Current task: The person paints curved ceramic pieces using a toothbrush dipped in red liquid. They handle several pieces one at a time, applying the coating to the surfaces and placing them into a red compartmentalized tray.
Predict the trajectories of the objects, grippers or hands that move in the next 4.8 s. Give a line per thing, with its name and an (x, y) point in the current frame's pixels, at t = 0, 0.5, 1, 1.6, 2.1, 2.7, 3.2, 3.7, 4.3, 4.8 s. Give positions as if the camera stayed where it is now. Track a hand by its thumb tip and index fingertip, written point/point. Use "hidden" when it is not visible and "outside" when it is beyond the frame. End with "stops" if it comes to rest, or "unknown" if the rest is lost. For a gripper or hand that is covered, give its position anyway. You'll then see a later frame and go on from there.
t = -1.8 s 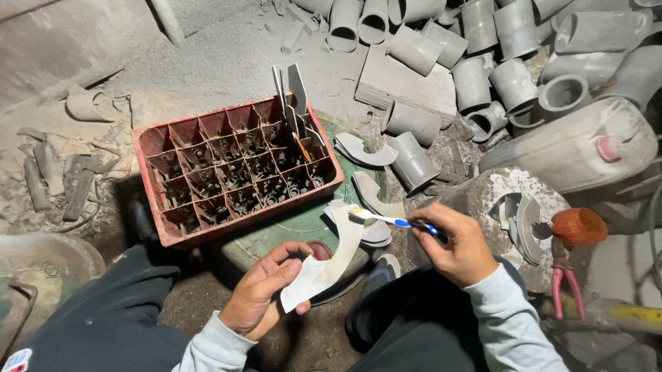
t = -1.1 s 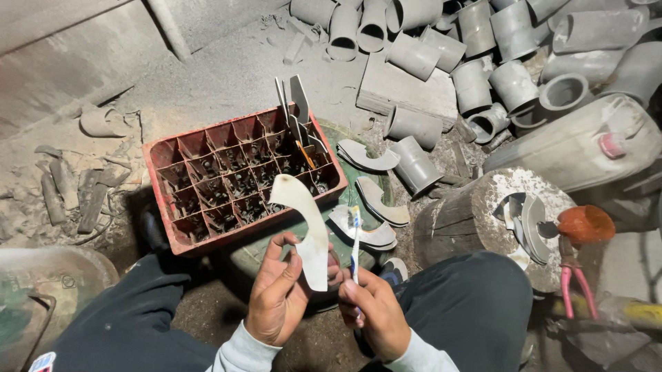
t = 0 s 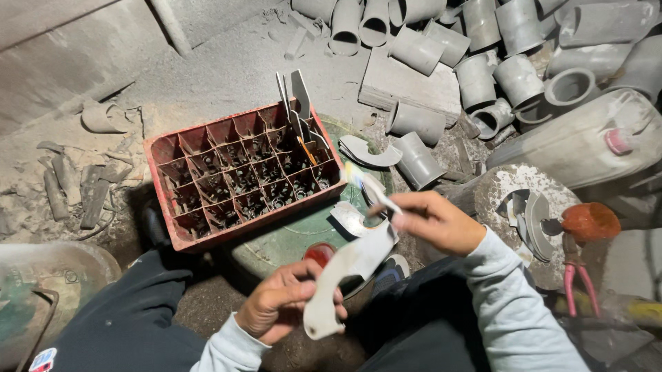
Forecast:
blue and white toothbrush: (379, 194) (334, 258) (353, 266) (358, 282) (374, 230) (369, 218) (371, 219) (386, 239) (360, 243) (375, 235)
white curved piece with hole: (343, 269) (284, 225) (291, 228) (287, 227) (298, 235) (311, 247) stops
left hand: (309, 286)/(324, 284) (272, 247)/(279, 235) (277, 252)/(283, 236) (276, 248)/(282, 232) (278, 251)/(289, 234) (290, 261)/(308, 248) (292, 264)/(310, 250) (287, 261)/(305, 247) (288, 258)/(306, 245) (291, 260)/(310, 249)
right hand: (399, 220)/(382, 218) (357, 267)/(352, 256) (372, 279)/(373, 269) (386, 305)/(380, 286) (402, 249)/(390, 240) (394, 233)/(384, 218) (392, 229)/(383, 217) (410, 245)/(398, 233) (387, 252)/(379, 239) (399, 240)/(393, 228)

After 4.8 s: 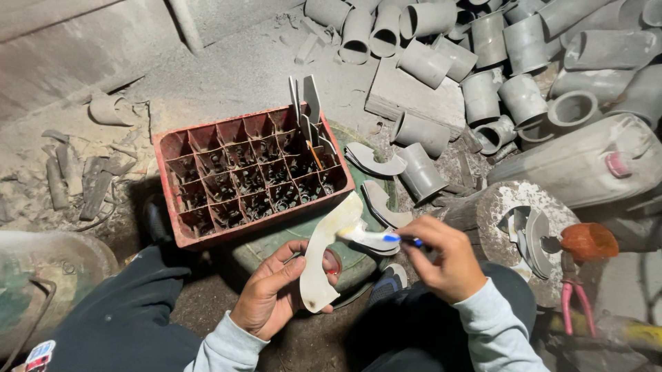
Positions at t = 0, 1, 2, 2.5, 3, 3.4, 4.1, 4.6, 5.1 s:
blue and white toothbrush: (383, 237) (397, 197) (383, 246) (388, 193) (364, 175) (361, 90) (324, 118) (420, 126) (433, 162)
white curved piece with hole: (322, 248) (341, 261) (327, 232) (351, 233) (343, 225) (343, 138) (318, 144) hidden hidden
white curved piece: (370, 241) (370, 241) (370, 241) (370, 241) (370, 241) (370, 241) (370, 241) (370, 241) (400, 225)
left hand: (299, 259)/(317, 248) (313, 273)/(334, 249) (306, 245)/(317, 241) (342, 273)/(334, 262) (340, 264)/(329, 241) (308, 239)/(270, 199) (306, 234)/(277, 198) (328, 245)/(325, 231) (359, 232)/(367, 230)
right hand: (407, 242)/(401, 230) (395, 248)/(369, 218) (404, 254)/(401, 245) (365, 227)/(362, 208) (349, 216)/(345, 194) (345, 136)/(346, 113) (324, 153)/(319, 124) (401, 152)/(403, 137) (431, 179)/(438, 166)

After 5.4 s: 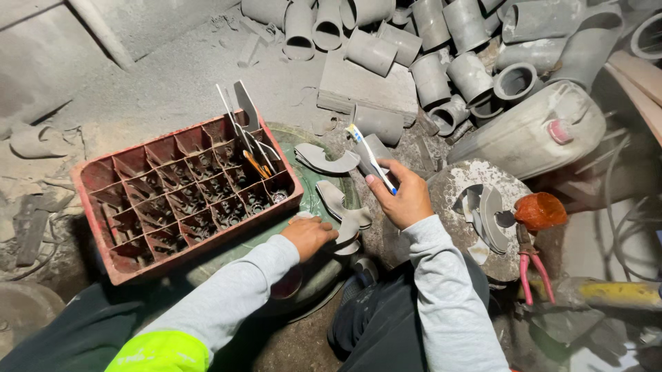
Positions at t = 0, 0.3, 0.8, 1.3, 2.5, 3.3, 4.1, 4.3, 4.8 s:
blue and white toothbrush: (372, 160) (351, 190) (292, 270) (320, 290) (292, 258) (324, 246) (293, 254) (322, 231) (296, 251)
white curved piece: (341, 229) (286, 240) (208, 278) (207, 276) (231, 292) (226, 285) (225, 278) (223, 276) (230, 279)
left hand: (316, 245)/(333, 234) (291, 252)/(287, 232) (208, 278)/(213, 262) (207, 276)/(215, 258) (227, 297)/(242, 287) (216, 296)/(232, 285) (221, 288)/(239, 273) stops
right hand: (370, 178)/(378, 164) (368, 210)/(367, 199) (314, 277)/(308, 266) (336, 300)/(337, 287) (319, 262)/(310, 250) (344, 252)/(338, 242) (318, 263)/(313, 250) (334, 246)/(331, 234) (312, 266)/(301, 254)

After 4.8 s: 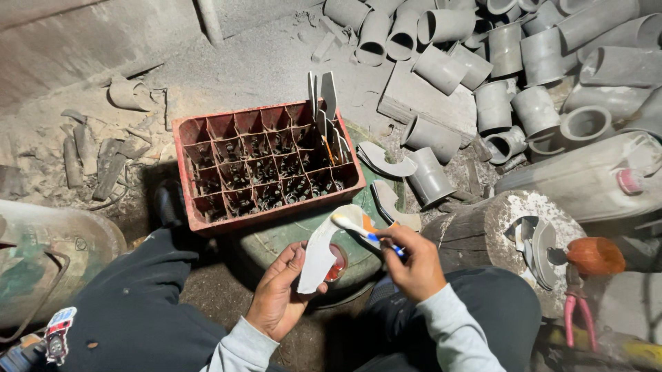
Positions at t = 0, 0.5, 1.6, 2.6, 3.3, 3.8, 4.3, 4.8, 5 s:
blue and white toothbrush: (368, 235) (366, 238) (392, 231) (385, 227) (352, 248) (356, 260) (373, 288) (372, 236) (379, 232)
white curved piece: (320, 244) (319, 242) (314, 239) (321, 241) (301, 228) (309, 232) (312, 233) (319, 239) (322, 237)
left hand: (295, 252)/(312, 243) (295, 249)/(311, 244) (289, 249)/(302, 241) (313, 258)/(260, 201) (284, 253)/(285, 231) (293, 261)/(294, 237) (297, 260)/(296, 237) (300, 267)/(299, 249) (299, 265)/(299, 250)
right hand: (382, 252)/(373, 238) (386, 257)/(373, 241) (405, 243)/(400, 231) (371, 258)/(370, 265) (376, 263)/(370, 244) (380, 278)/(379, 261) (398, 293)/(391, 278) (387, 258)/(382, 240) (390, 255)/(385, 238)

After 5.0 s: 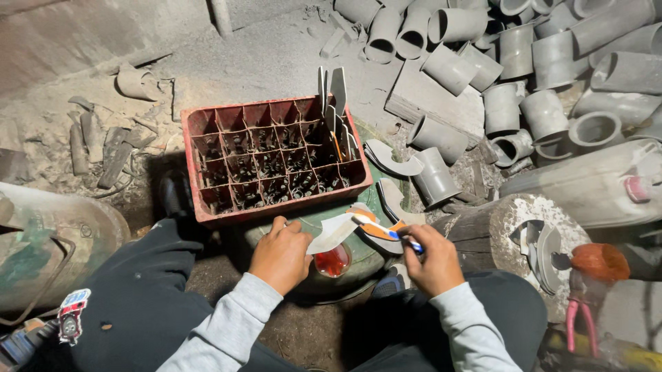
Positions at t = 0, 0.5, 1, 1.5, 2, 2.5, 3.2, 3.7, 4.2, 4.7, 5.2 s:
blue and white toothbrush: (387, 230) (377, 235) (373, 243) (416, 225) (383, 234) (371, 240) (411, 223) (395, 211) (366, 249) (390, 226) (380, 243)
white curved piece: (329, 234) (332, 240) (334, 240) (336, 233) (335, 237) (338, 245) (337, 230) (367, 252) (341, 231) (340, 234) (335, 231)
left hand: (306, 260)/(306, 246) (312, 262)/(312, 251) (313, 264)/(313, 254) (315, 261)/(315, 246) (316, 263)/(318, 248) (319, 266)/(318, 255) (316, 259)/(317, 241) (362, 286)/(360, 262) (327, 263)/(325, 244) stops
right hand: (397, 253)/(393, 236) (391, 248)/(386, 236) (395, 256)/(387, 240) (425, 239)/(424, 228) (401, 247)/(398, 235) (390, 251)/(384, 238) (423, 234)/(422, 226) (380, 252)/(377, 222) (393, 264)/(387, 246) (409, 243)/(409, 235) (403, 254)/(400, 245)

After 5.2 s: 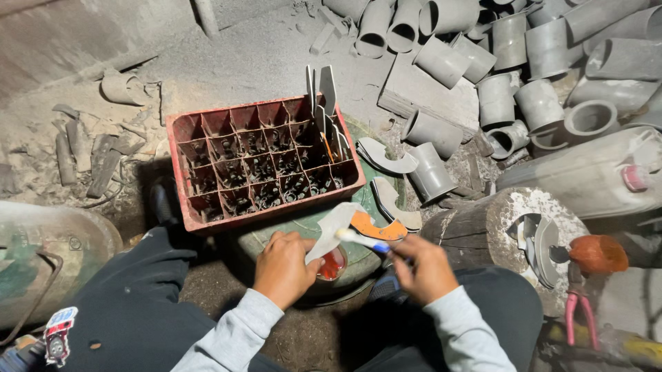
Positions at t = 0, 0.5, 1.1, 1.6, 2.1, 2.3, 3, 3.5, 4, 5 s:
blue and white toothbrush: (372, 243) (403, 215) (370, 119) (328, 143) (361, 141) (423, 160) (425, 180) (341, 253) (343, 256) (380, 254)
white curved piece: (328, 232) (366, 257) (355, 163) (330, 169) stops
orange curved piece: (376, 227) (376, 227) (376, 227) (376, 227) (376, 227) (382, 220) (377, 215) (308, 257) (312, 256) (312, 249)
left hand: (319, 265)/(315, 248) (361, 298)/(361, 274) (322, 233)/(281, 185) (321, 229)/(296, 196) (335, 248)/(326, 226) (358, 241)/(368, 233) (348, 236)/(354, 221) (300, 267)/(302, 250) (306, 261)/(307, 244) (300, 247)/(319, 247)
right hand: (396, 253)/(393, 244) (378, 252)/(375, 224) (358, 159)/(362, 138) (334, 175)/(328, 153) (357, 171)/(361, 142) (411, 184)/(409, 168) (443, 205)/(440, 199) (366, 262)/(356, 244) (361, 272)/(359, 254) (404, 268)/(400, 257)

